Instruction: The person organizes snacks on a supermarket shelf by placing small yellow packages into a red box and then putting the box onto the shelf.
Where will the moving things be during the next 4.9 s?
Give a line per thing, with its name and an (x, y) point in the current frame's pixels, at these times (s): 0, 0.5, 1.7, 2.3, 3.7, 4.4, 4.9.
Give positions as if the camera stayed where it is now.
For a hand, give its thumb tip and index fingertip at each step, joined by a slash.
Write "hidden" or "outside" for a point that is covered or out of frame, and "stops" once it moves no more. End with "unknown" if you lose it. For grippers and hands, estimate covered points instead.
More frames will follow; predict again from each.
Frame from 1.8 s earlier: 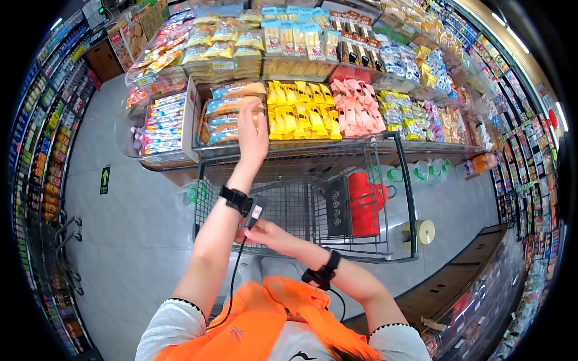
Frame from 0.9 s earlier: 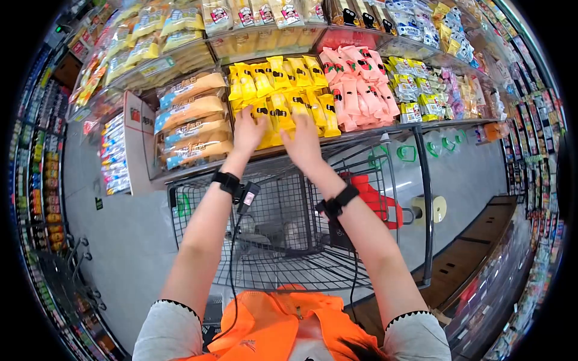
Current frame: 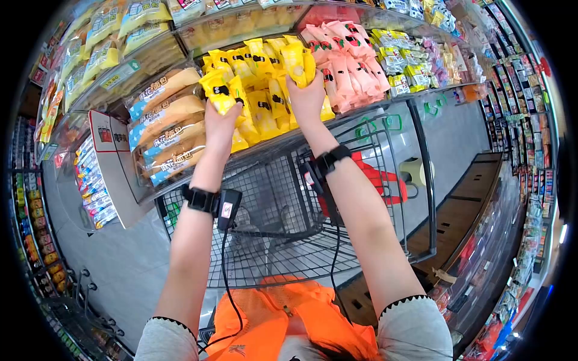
bunch of yellow snack packets: (222, 92) (247, 214) (250, 199) (258, 199) (295, 168) stops
bunch of yellow snack packets: (298, 63) (281, 189) (292, 173) (291, 168) (298, 161) stops
yellow snack packet: hidden hidden hidden hidden hidden (258, 66) (260, 86)
left hand: (239, 100)/(226, 89) (251, 213)/(249, 205) (252, 197)/(249, 194) (259, 199)/(254, 194) (298, 123)/(297, 108) (258, 86)/(265, 75) (268, 96)/(260, 76)
right hand: (286, 77)/(305, 70) (279, 199)/(283, 191) (295, 184)/(306, 172) (286, 183)/(290, 175) (304, 176)/(314, 166) (309, 166)/(314, 154) (266, 133)/(275, 116)

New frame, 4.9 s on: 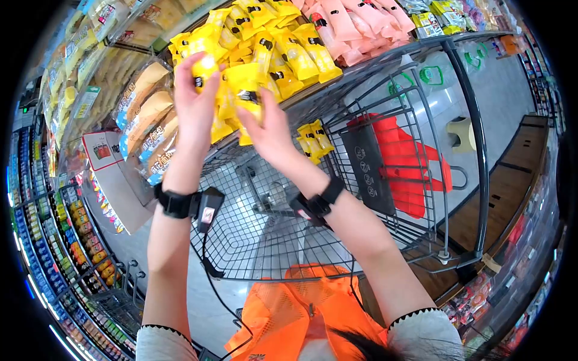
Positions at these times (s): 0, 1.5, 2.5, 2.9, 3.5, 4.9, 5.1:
bunch of yellow snack packets: (246, 95) (316, 136) (314, 141) stops
yellow snack packet: hidden (272, 72) (322, 160) (317, 149) (317, 149) hidden hidden
bunch of yellow snack packets: hidden hidden hidden (218, 102) hidden (268, 178) (272, 182)
bunch of yellow snack packets: hidden hidden hidden (286, 60) (292, 68) (325, 141) (337, 135)
left hand: (217, 70)/(201, 49) (272, 74)/(274, 48) (288, 182)/(289, 158) (230, 140)/(225, 118) (237, 137)/(232, 116) (265, 173)/(269, 172) (269, 181)/(272, 178)
right hand: (235, 115)/(249, 89) (312, 146)/(324, 128) (316, 154)/(319, 150) (284, 164)/(279, 159) (295, 70)/(288, 36) (309, 147)/(323, 136) (325, 145)/(338, 136)

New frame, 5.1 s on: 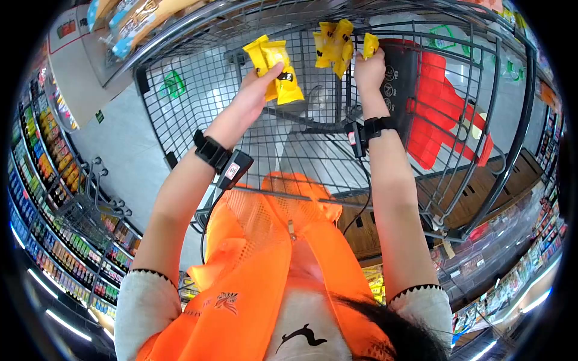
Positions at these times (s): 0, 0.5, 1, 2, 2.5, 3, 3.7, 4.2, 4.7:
bunch of yellow snack packets: (275, 69) (280, 73) (276, 83) (311, 70) stops
bunch of yellow snack packets: (369, 46) (344, 60) (344, 60) (344, 60) hidden hidden hidden hidden hidden
left hand: (281, 64)/(282, 63) (285, 79)/(286, 72) (290, 116)/(288, 104) outside outside outside (130, 110)/(198, 108) outside outside
right hand: (356, 50)/(374, 47) (359, 53)/(389, 39) (347, 98)/(359, 87) outside outside outside outside outside outside

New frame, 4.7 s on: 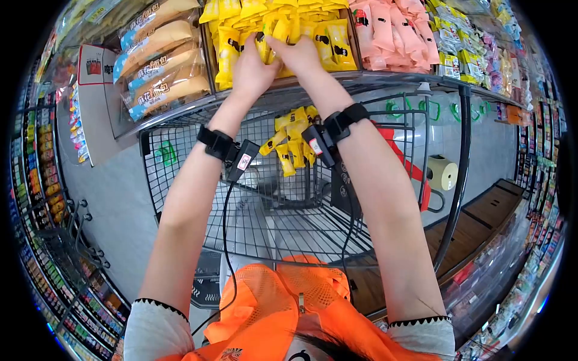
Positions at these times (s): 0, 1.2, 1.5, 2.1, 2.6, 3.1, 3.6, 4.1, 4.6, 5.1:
yellow snack packet: (260, 47) (249, 168) (247, 175) (256, 167) hidden hidden hidden hidden hidden hidden
bunch of yellow snack packets: (284, 38) (327, 164) (319, 183) (307, 148) (302, 131) hidden hidden hidden hidden hidden
bunch of yellow snack packets: hidden hidden hidden hidden (337, 44) (324, 37) (362, 63) (310, 136) (306, 127) (306, 127)
yellow snack packet: hidden hidden hidden hidden (238, 44) (240, 40) (242, 49) (244, 76) (286, 161) (300, 145)
left hand: (281, 57)/(252, 33) (250, 163)/(256, 158) (243, 165)/(256, 163) (259, 157)/(262, 158) (261, 72)/(270, 50) (260, 67)/(256, 32) (233, 55)/(240, 30) (241, 82)/(243, 57) (281, 168)/(287, 147) (269, 62)/(248, 32)
right hand: (267, 41)/(294, 37) (310, 160)/(325, 157) (312, 180)/(313, 173) (300, 163)/(308, 150) (313, 103)/(312, 89) (322, 51)/(344, 23) (323, 83)/(336, 67) (308, 151)/(318, 132) (291, 150)/(291, 148) (310, 146)/(318, 133)

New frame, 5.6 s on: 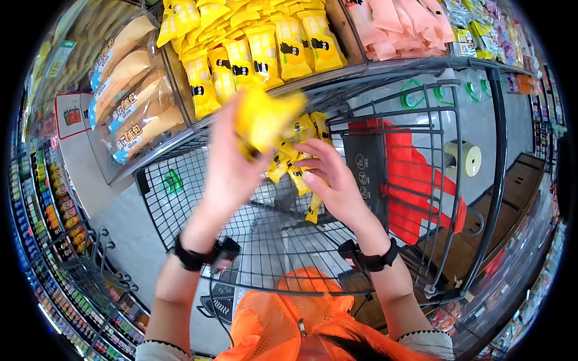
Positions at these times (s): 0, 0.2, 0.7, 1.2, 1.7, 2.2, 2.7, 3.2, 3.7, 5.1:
bunch of yellow snack packets: (266, 119) (317, 159) (343, 152) (310, 163) (310, 163) (310, 163) (310, 163) hidden hidden hidden
bunch of yellow snack packets: hidden hidden hidden outside outside (199, 3) (233, 53) (213, 57) (210, 54) (304, 173)
yellow snack packet: hidden hidden hidden hidden hidden hidden (266, 45) (271, 36) (307, 101) hidden
left hand: (265, 142)/(240, 90) (306, 195)/(292, 146) (264, 172)/(248, 127) (207, 24)/outside (206, 19)/outside (187, 21)/outside (241, 74)/(220, 40) (233, 61)/(215, 48) (227, 54)/(212, 59) (308, 175)/(315, 158)
right hand: (303, 171)/(307, 148) (317, 155)/(320, 147) (339, 163)/(359, 133) (320, 72)/(324, 37) (299, 39)/(305, 24) (300, 41)/(303, 26) (297, 33)/(301, 17) (267, 45)/(286, 28) (301, 96)/(306, 87) (303, 47)/(309, 45)

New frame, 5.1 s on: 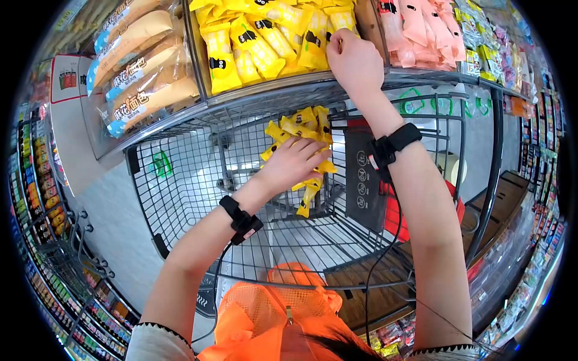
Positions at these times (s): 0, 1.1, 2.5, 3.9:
yellow snack packet: (262, 52) (262, 52) (267, 54) (324, 163)
left hand: (318, 166)/(329, 150) (327, 130)/(329, 116) (250, 38)/(276, 30) (308, 164)/(318, 145)

